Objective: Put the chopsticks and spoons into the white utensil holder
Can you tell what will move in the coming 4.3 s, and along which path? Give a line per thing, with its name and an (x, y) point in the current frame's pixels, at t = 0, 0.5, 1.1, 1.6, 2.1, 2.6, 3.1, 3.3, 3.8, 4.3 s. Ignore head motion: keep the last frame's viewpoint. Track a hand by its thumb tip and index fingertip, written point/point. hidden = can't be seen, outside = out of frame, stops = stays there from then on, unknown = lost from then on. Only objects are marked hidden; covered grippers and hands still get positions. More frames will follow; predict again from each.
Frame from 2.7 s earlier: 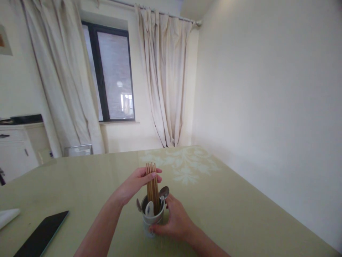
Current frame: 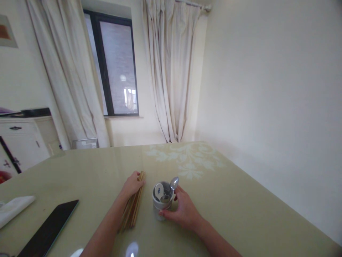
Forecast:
long thin metal spoon: hidden hidden hidden (143, 166) (137, 174) (134, 177) (135, 179) (134, 178) (135, 180) (128, 200)
metal tablespoon: (173, 186) (173, 186) (173, 186) (173, 186) (176, 186) (176, 188) (164, 168) (166, 169) (170, 171) (163, 171)
left hand: (143, 181)/(140, 176) (142, 182)/(138, 178) (162, 173)/(162, 175) (131, 148)/(131, 152) unknown
right hand: (161, 214)/(163, 187) (161, 215)/(163, 187) (160, 210)/(165, 186) (162, 207)/(167, 184) (176, 189)/(177, 175) (178, 185)/(177, 184) (168, 150)/(170, 154) (163, 154)/(164, 158) stops

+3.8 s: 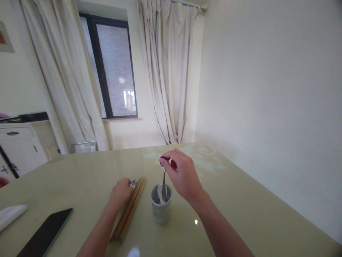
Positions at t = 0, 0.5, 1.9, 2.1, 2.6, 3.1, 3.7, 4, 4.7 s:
white utensil holder: (161, 206) (161, 206) (161, 206) (161, 206) (161, 206) (161, 206) (163, 208) (161, 216) (160, 220)
long thin metal spoon: (133, 185) (124, 208) (124, 208) (124, 208) (124, 208) hidden hidden hidden hidden
metal tablespoon: (164, 179) (158, 179) (107, 209) stops
white ceramic soup spoon: (161, 193) (161, 193) (164, 187) (160, 165) (125, 188) (125, 192) (128, 187) stops
left hand: (131, 185)/(131, 187) (134, 176)/(134, 181) (139, 167)/(141, 167) (159, 167)/(161, 167) (128, 181)/(129, 182) (129, 182)/(128, 184) (139, 195)/(140, 197) (138, 200)/(139, 202) (152, 176)/(151, 178)
right hand: (161, 159)/(160, 163) (162, 159)/(159, 163) (169, 174)/(167, 179) (164, 165)/(161, 167) (156, 194)/(160, 179) (158, 189)/(162, 176) (158, 231)/(163, 189) (155, 245)/(158, 204) (168, 175)/(164, 167)

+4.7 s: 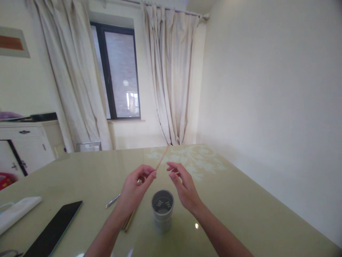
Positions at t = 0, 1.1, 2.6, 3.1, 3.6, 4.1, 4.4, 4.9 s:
wooden chopstick: (155, 170) (159, 189) (158, 186) (158, 186) (158, 186) (158, 186) (158, 186) hidden
wooden chopstick: hidden hidden (168, 171) (161, 186) (161, 186) (161, 186) (161, 186) hidden
wooden chopstick: hidden hidden hidden hidden (139, 178) (169, 172) (166, 184) (164, 185)
left hand: (156, 172)/(154, 174) (143, 190)/(143, 189) (149, 173)/(146, 179) (142, 191)/(143, 191) (150, 163)/(149, 168) (145, 179)/(144, 182) (138, 189)/(140, 189) (141, 190)/(141, 190)
right hand: (171, 171)/(167, 165) (155, 177)/(160, 185) (170, 155)/(171, 158) (162, 175)/(162, 181) (163, 159)/(162, 162) (172, 154)/(169, 161) (165, 166)/(166, 176) (163, 168)/(165, 181)

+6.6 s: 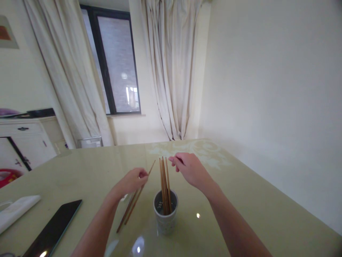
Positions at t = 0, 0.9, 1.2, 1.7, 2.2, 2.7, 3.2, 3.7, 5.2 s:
white ceramic soup spoon: (136, 176) (136, 176) (136, 176) (136, 176) (136, 176) (136, 176) (135, 180) (145, 168) (160, 203)
wooden chopstick: (141, 191) (168, 172) (175, 176) (170, 184) hidden hidden hidden hidden hidden
wooden chopstick: (128, 209) (128, 209) (130, 204) (139, 183) (158, 172) (175, 175) (173, 183) hidden hidden
left hand: (145, 181)/(145, 183) (136, 185)/(138, 186) (135, 188)/(137, 187) (143, 173)/(142, 177) (162, 167)/(161, 168) (135, 174)/(136, 173) (133, 179)/(132, 181) (150, 161)/(150, 165) (139, 170)/(136, 171)
right hand: (170, 159)/(173, 171) (178, 150)/(178, 159) (177, 156)/(179, 164) (169, 167)/(172, 179) (169, 154)/(167, 159) (177, 155)/(178, 163) (175, 166)/(181, 178) (162, 161)/(165, 162) (163, 187)/(166, 192)

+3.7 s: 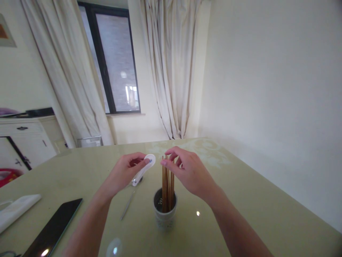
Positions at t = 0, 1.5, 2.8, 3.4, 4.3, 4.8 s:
white utensil holder: (165, 212) (165, 212) (165, 212) (165, 212) (165, 212) (164, 205)
bundle of wooden chopsticks: (168, 186) (168, 186) (168, 186) (168, 186) (168, 186) (165, 168)
long thin metal spoon: (130, 200) (130, 200) (131, 198) (162, 185) (169, 189) (166, 181)
metal tablespoon: hidden (124, 193) (167, 184) (164, 183) (160, 182) (159, 176)
white ceramic soup spoon: (145, 166) (160, 201) (160, 203) (160, 203) (160, 203) (159, 194)
left hand: (150, 160)/(150, 164) (139, 168)/(136, 170) (139, 180)/(142, 179) (155, 158)/(154, 154) (136, 167)/(140, 162) (152, 190)/(158, 187)
right hand: (163, 160)/(165, 160) (163, 186)/(166, 190) (171, 174)/(171, 181) (153, 170)/(154, 166) (193, 164)/(193, 176) (156, 216)/(167, 183)

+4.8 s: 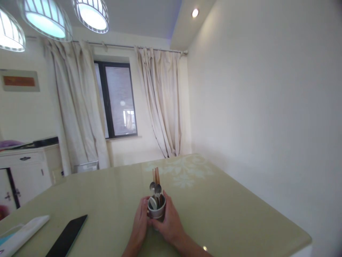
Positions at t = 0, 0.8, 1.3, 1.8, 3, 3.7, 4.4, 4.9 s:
white utensil holder: (157, 211) (195, 186) (195, 186) (195, 186) (195, 186) (170, 202) (163, 212) (161, 217)
bundle of wooden chopsticks: (157, 178) (192, 164) (191, 164) (191, 164) (192, 164) (166, 175) (158, 181) (155, 184)
metal tablespoon: (152, 188) (187, 173) (186, 173) (186, 173) (186, 172) (157, 190) (152, 196) hidden
white ceramic soup spoon: (153, 203) (193, 177) (192, 177) (192, 177) (192, 176) (166, 194) (159, 204) (159, 208)
left hand: (147, 199)/(152, 199) (159, 202)/(151, 218) (167, 217)/(169, 216) unknown
right hand: (150, 223)/(159, 193) (191, 186)/(196, 179) (154, 222)/(151, 209) (154, 222)/(150, 215) (191, 185)/(203, 178) (165, 207)/(171, 193) (157, 223)/(162, 202) (154, 233)/(160, 205)

